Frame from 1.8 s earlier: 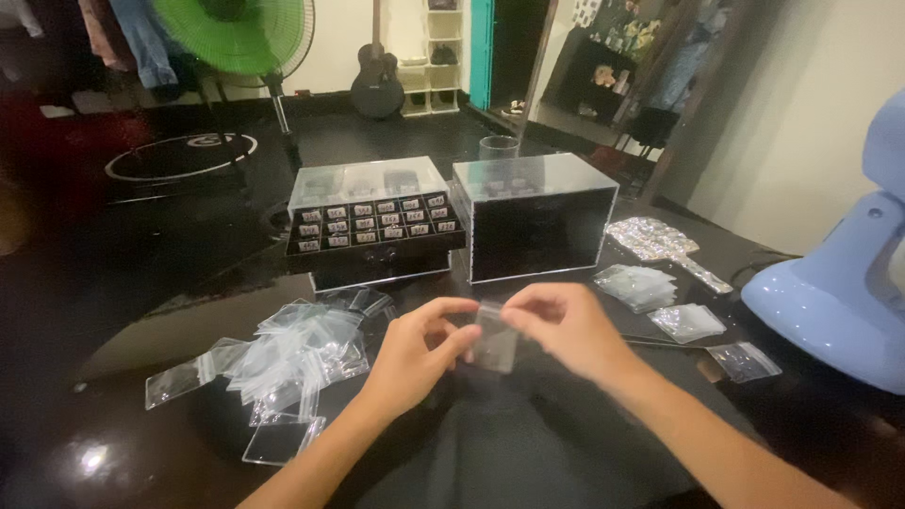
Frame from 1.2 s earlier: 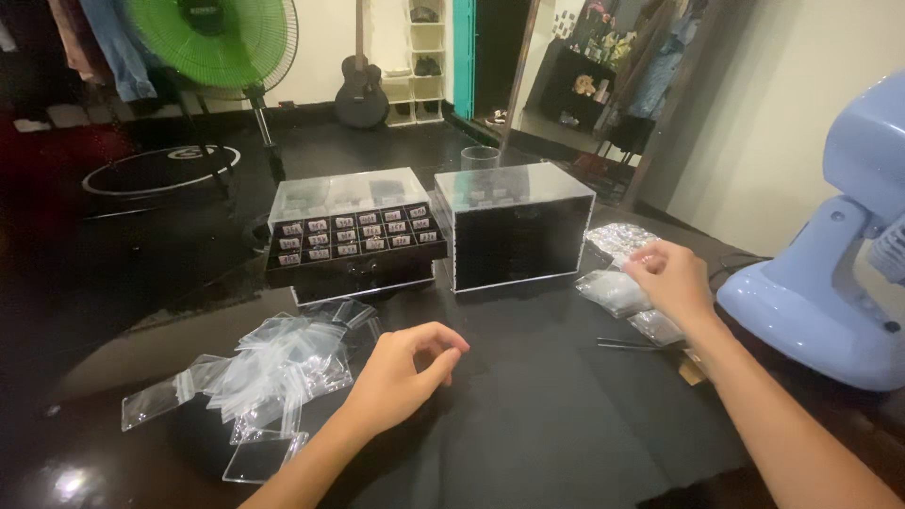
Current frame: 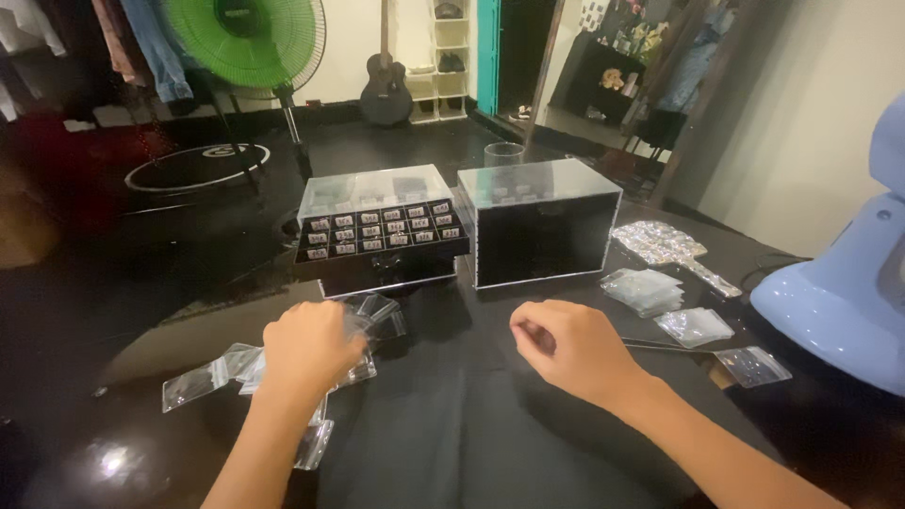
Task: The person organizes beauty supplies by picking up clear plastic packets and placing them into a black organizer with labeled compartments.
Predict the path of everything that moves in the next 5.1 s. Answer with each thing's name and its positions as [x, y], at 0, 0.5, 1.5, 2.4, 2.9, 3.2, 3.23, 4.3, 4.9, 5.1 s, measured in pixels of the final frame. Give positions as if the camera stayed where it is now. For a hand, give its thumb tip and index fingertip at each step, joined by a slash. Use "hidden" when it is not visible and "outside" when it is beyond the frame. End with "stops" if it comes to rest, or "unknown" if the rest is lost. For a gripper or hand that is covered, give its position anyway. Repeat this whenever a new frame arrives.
small clear zip bag: [353, 327] [494, 344] [497, 356] [480, 339] [472, 342] [471, 339] [470, 338] [451, 335] [455, 327] [462, 332]
left hand: [355, 344]/[336, 331] [497, 362]/[496, 332] [484, 353]/[490, 355] [489, 354]/[483, 322] [489, 356]/[481, 328] [481, 356]/[482, 320] [484, 356]/[483, 323] [462, 346]/[435, 354] [469, 338]/[460, 324] [479, 344]/[468, 327]
right hand: [519, 333]/[517, 335] [504, 326]/[501, 329] [500, 339]/[495, 330] [492, 339]/[501, 343] [486, 366]/[478, 356] [493, 348]/[476, 352] [493, 347]/[477, 349] [398, 242]/[394, 245] [402, 219]/[406, 228] [474, 302]/[476, 306]

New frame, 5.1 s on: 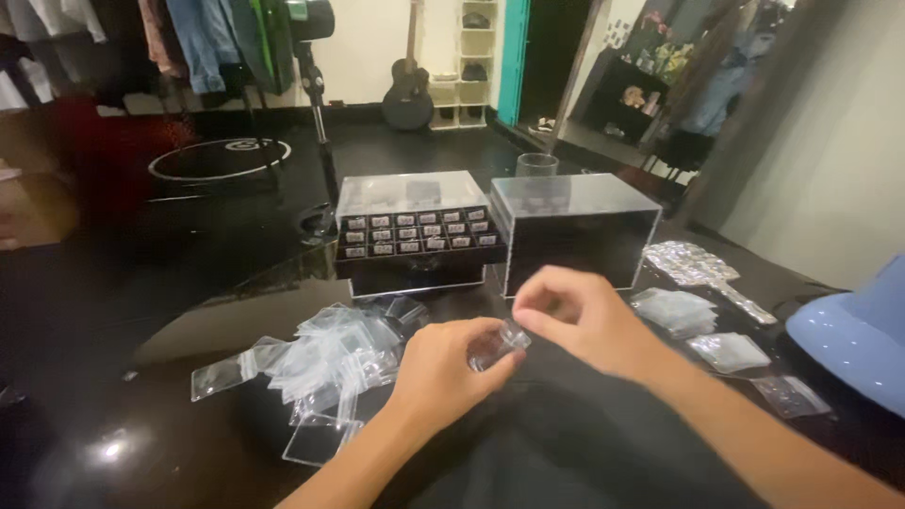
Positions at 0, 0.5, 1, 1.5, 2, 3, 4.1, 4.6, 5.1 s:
small clear zip bag: [501, 344] [508, 352] [524, 386] [533, 387] [532, 389] [528, 376] [527, 383] [521, 387] [526, 392]
left hand: [518, 357]/[506, 338] [534, 368]/[513, 348] [520, 352]/[520, 367] [524, 362]/[522, 372] [527, 360]/[526, 369] [525, 353]/[521, 361] [524, 354]/[526, 366] [520, 359]/[530, 365] [526, 361]/[526, 371]
right hand: [518, 314]/[520, 318] [533, 343]/[526, 331] [535, 361]/[536, 370] [535, 362]/[540, 372] [533, 360]/[536, 368] [538, 347]/[540, 361] [539, 351]/[541, 367] [539, 356]/[532, 366] [535, 361]/[538, 372]

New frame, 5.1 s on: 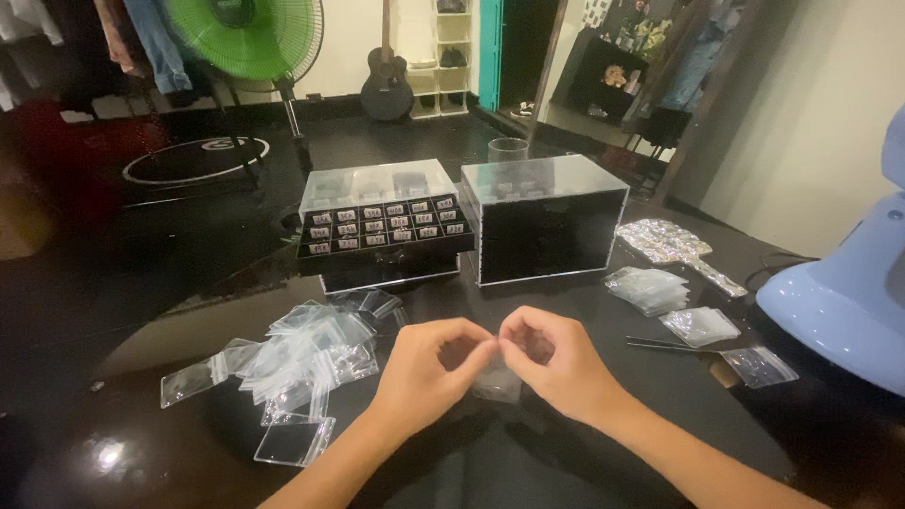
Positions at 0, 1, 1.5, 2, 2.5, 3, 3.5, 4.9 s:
small clear zip bag: [496, 376] [494, 365] [532, 300] [648, 285] hidden hidden hidden hidden
left hand: [493, 345]/[493, 355] [503, 357]/[494, 327] [479, 332]/[486, 335] [481, 340]/[481, 356] [497, 365]/[467, 387] [477, 372]/[460, 384] [443, 311]/[446, 312] [481, 356]/[481, 350]
right hand: [503, 345]/[507, 355] [505, 335]/[504, 345] [553, 283]/[554, 290] [672, 257]/[678, 254] [633, 247]/[633, 248] [368, 351]/[369, 314] [433, 338]/[419, 327] [496, 355]/[496, 359]

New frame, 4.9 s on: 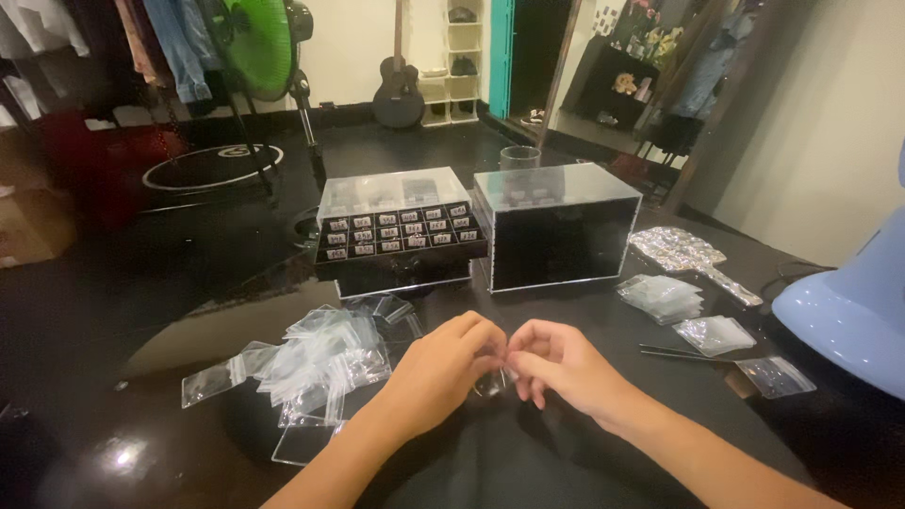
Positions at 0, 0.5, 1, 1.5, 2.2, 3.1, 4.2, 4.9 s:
small clear zip bag: [491, 379] [493, 360] [483, 352] [477, 351] [476, 353] [468, 345] [481, 345] [492, 373]
left hand: [496, 362]/[496, 356] [522, 389]/[507, 321] [500, 367]/[496, 335] [496, 365]/[491, 340] [493, 365]/[489, 340] [488, 356]/[481, 334] [508, 360]/[503, 335] [487, 340]/[488, 363]
right hand: [511, 361]/[511, 365] [517, 358]/[521, 360] [512, 287]/[507, 285] [417, 242]/[418, 245] [419, 237]/[418, 248] [420, 235]/[427, 240] [500, 333]/[498, 343] [508, 347]/[513, 358]

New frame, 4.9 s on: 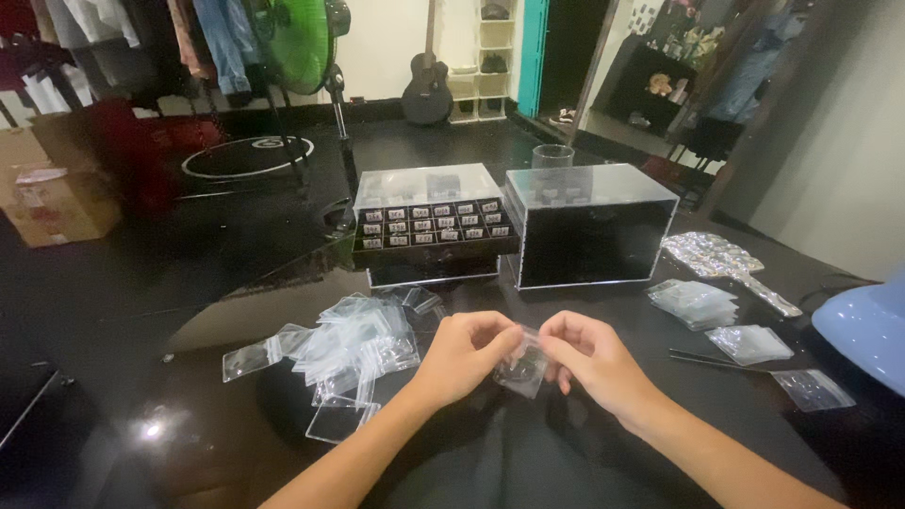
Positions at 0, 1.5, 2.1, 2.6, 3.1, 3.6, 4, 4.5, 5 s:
small clear zip bag: [522, 365] [525, 376] [515, 362] [523, 364] [531, 371] [530, 380] [534, 375] [520, 389] [527, 354]
left hand: [519, 332]/[518, 354] [528, 338]/[523, 362] [519, 331]/[520, 347] [523, 330]/[528, 350] [525, 336]/[531, 351] [531, 343]/[514, 361] [532, 355]/[534, 366] [519, 354]/[492, 369] [524, 328]/[524, 357]
right hand: [538, 340]/[542, 351] [536, 343]/[536, 355] [540, 341]/[538, 355] [549, 338]/[552, 355] [545, 339]/[548, 354] [537, 348]/[538, 355] [542, 342]/[536, 344] [529, 355]/[522, 364] [548, 334]/[539, 338]

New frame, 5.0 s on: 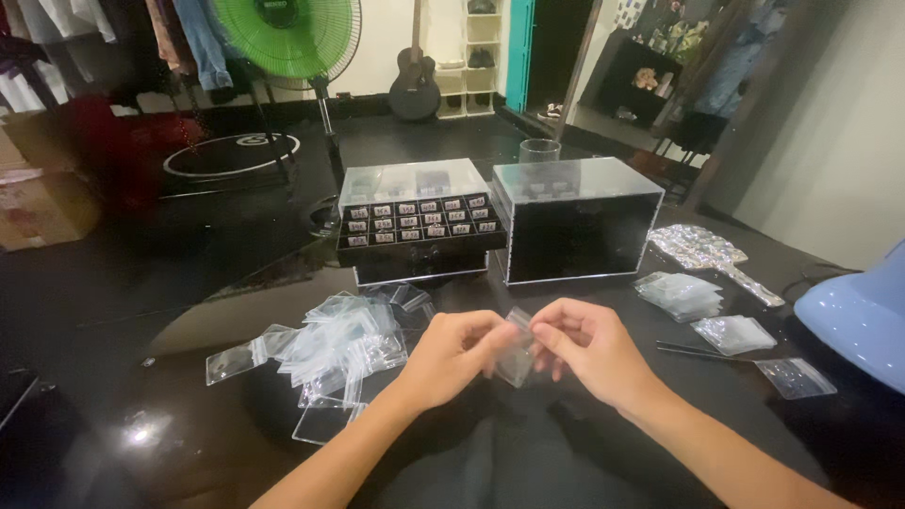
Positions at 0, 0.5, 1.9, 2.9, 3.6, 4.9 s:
small clear zip bag: [515, 349] [513, 351] [669, 287] hidden hidden hidden
small clear zip bag: hidden hidden hidden [483, 261] [497, 311] [509, 339]
left hand: [511, 324]/[511, 353] [519, 351]/[516, 356] [514, 357]/[506, 367] [465, 312]/[459, 333] [499, 318]/[490, 308] [502, 325]/[510, 305]
right hand: [535, 329]/[527, 334] [529, 343]/[522, 338] [699, 258]/[692, 256] [442, 315]/[446, 314] [512, 339]/[509, 332] [524, 326]/[516, 326]

